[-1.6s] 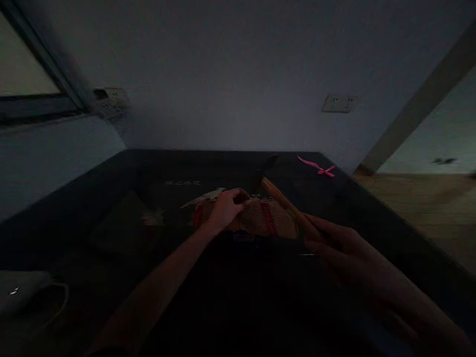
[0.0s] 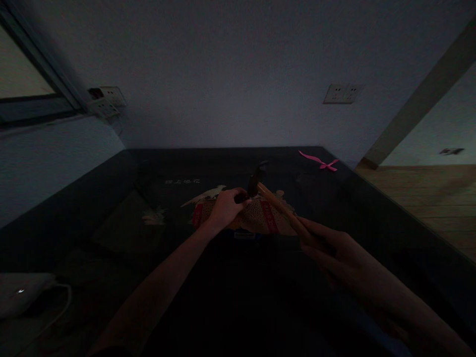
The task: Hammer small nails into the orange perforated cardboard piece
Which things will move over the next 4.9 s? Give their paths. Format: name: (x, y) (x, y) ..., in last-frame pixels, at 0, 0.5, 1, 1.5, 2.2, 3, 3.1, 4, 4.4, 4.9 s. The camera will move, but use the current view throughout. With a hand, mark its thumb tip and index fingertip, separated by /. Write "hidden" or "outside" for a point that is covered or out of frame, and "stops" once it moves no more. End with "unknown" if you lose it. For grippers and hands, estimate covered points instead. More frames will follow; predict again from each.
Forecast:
left hand: (249, 201)/(250, 198) (249, 201)/(251, 198) (249, 201)/(250, 199) (249, 202)/(251, 198) (249, 202)/(251, 198) (241, 201)/(244, 195) (242, 202)/(245, 199) (246, 200)/(243, 200) (245, 200)/(243, 199) (244, 197)/(243, 189)

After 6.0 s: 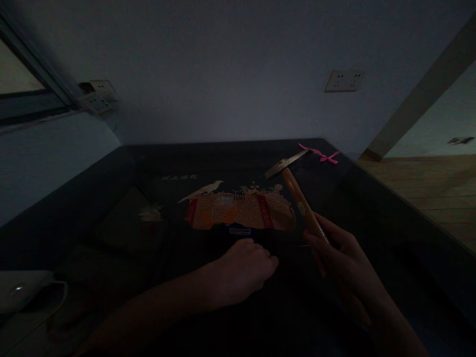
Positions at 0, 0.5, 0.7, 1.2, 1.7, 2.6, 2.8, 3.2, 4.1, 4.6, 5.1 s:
wooden-handled hammer: (299, 196) (295, 196) (295, 196) (291, 193) (284, 196) (278, 204) (282, 197) (280, 201) (280, 202) (282, 198) (278, 205)
left hand: (263, 276)/(267, 273) (251, 188)/(250, 188) (250, 190)/(249, 190) (247, 195)/(249, 194) stops
right hand: (304, 231)/(301, 211) (302, 231)/(299, 212) (303, 233)/(299, 212) (303, 231)/(296, 208) (301, 238)/(290, 211) (295, 240)/(283, 216) (297, 237)/(289, 212) (296, 239)/(285, 215) (296, 241)/(285, 214) (298, 238)/(288, 213) (293, 242)/(283, 217)

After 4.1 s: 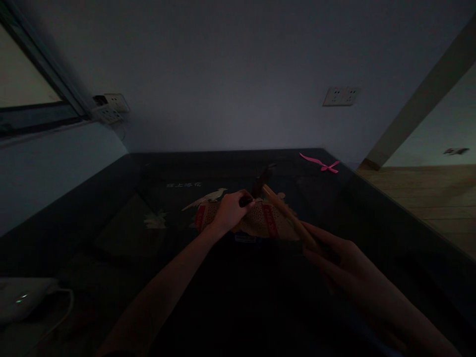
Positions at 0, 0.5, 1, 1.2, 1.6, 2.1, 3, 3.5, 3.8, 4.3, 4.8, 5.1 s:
wooden-handled hammer: (286, 210) (287, 206) (283, 213) (286, 207) (285, 208) (284, 212) (293, 207) (305, 207) (304, 208) (293, 212) (296, 209) (297, 209)
left hand: (252, 203)/(252, 202) (252, 203)/(252, 202) (252, 204)/(252, 200) (252, 202)/(252, 201) (252, 202)/(252, 200) (251, 203)/(252, 199) (252, 202)/(254, 202) (268, 220)/(270, 215) (252, 259)/(255, 255) (242, 254)/(246, 253) (249, 260)/(254, 262) (254, 262)/(261, 263)
right hand: (302, 248)/(290, 222) (304, 245)/(293, 221) (299, 249)/(288, 225) (301, 248)/(291, 221) (300, 247)/(291, 223) (300, 250)/(289, 225) (305, 242)/(297, 220) (311, 237)/(305, 220) (312, 239)/(303, 221) (300, 244)/(292, 222) (302, 240)/(296, 219) (304, 240)/(296, 221)

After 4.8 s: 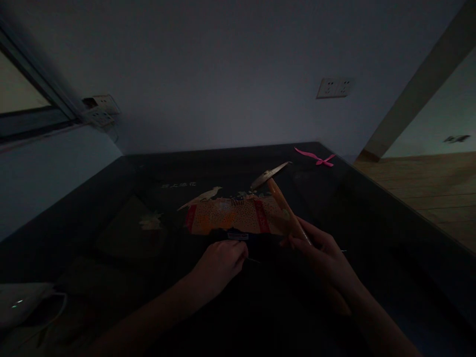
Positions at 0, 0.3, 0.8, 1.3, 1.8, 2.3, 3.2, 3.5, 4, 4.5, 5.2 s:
wooden-handled hammer: (285, 205) (285, 206) (287, 205) (289, 204) (288, 203) (287, 202) (278, 200) (278, 202) (276, 202) (275, 207) (274, 207)
left hand: (240, 258)/(245, 260) (244, 260)/(252, 261) (257, 265)/(263, 263) (244, 197)/(242, 197) (250, 196)/(247, 195) (246, 199)/(247, 197) stops

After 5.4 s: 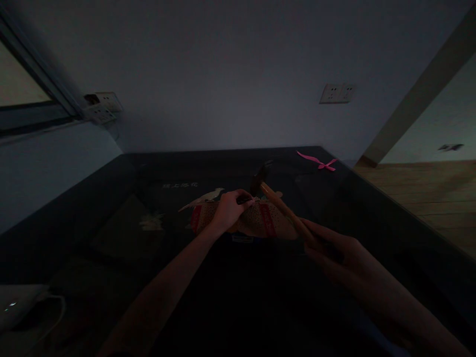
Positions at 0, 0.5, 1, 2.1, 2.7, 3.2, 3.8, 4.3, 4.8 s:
wooden-handled hammer: (285, 207) (284, 210) (285, 207) (286, 207) (284, 211) (292, 205) (299, 211) (303, 210) (295, 212)
left hand: (252, 202)/(253, 201) (252, 203)/(254, 200) (252, 202)/(253, 201) (252, 201)/(252, 200) (251, 202)/(253, 199) (251, 202)/(252, 201) (248, 199)/(247, 191) (242, 265)/(241, 258) (238, 259)/(239, 262)
right hand: (305, 244)/(293, 220) (302, 246)/(289, 222) (304, 245)/(293, 221) (304, 245)/(295, 220) (301, 251)/(289, 223) (305, 244)/(298, 221) (309, 245)/(302, 225) (314, 247)/(306, 224) (307, 247)/(296, 224)

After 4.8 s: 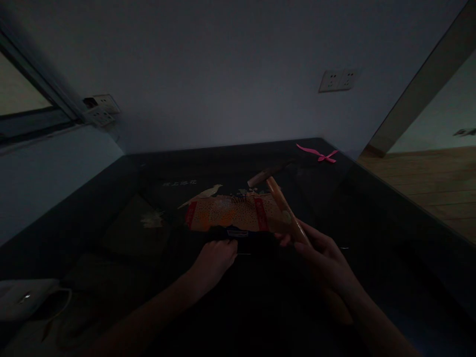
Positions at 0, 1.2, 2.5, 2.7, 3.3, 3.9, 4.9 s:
wooden-handled hammer: (285, 205) (292, 202) (287, 203) (286, 203) (287, 199) (286, 196) (275, 197)
small metal nail: (243, 255) hidden (252, 192) (251, 191) hidden hidden hidden
left hand: (232, 253)/(234, 256) (253, 295)/(261, 287) (249, 193)/(250, 193) (250, 193)/(251, 192) (250, 193)/(253, 192) (248, 193)/(252, 193) (247, 196)/(248, 194)
right hand: (295, 240)/(286, 218) (298, 236)/(292, 216) (295, 236)/(289, 217) (294, 238)/(288, 219) (293, 233)/(291, 213) (288, 223)/(288, 205) (295, 237)/(282, 207)

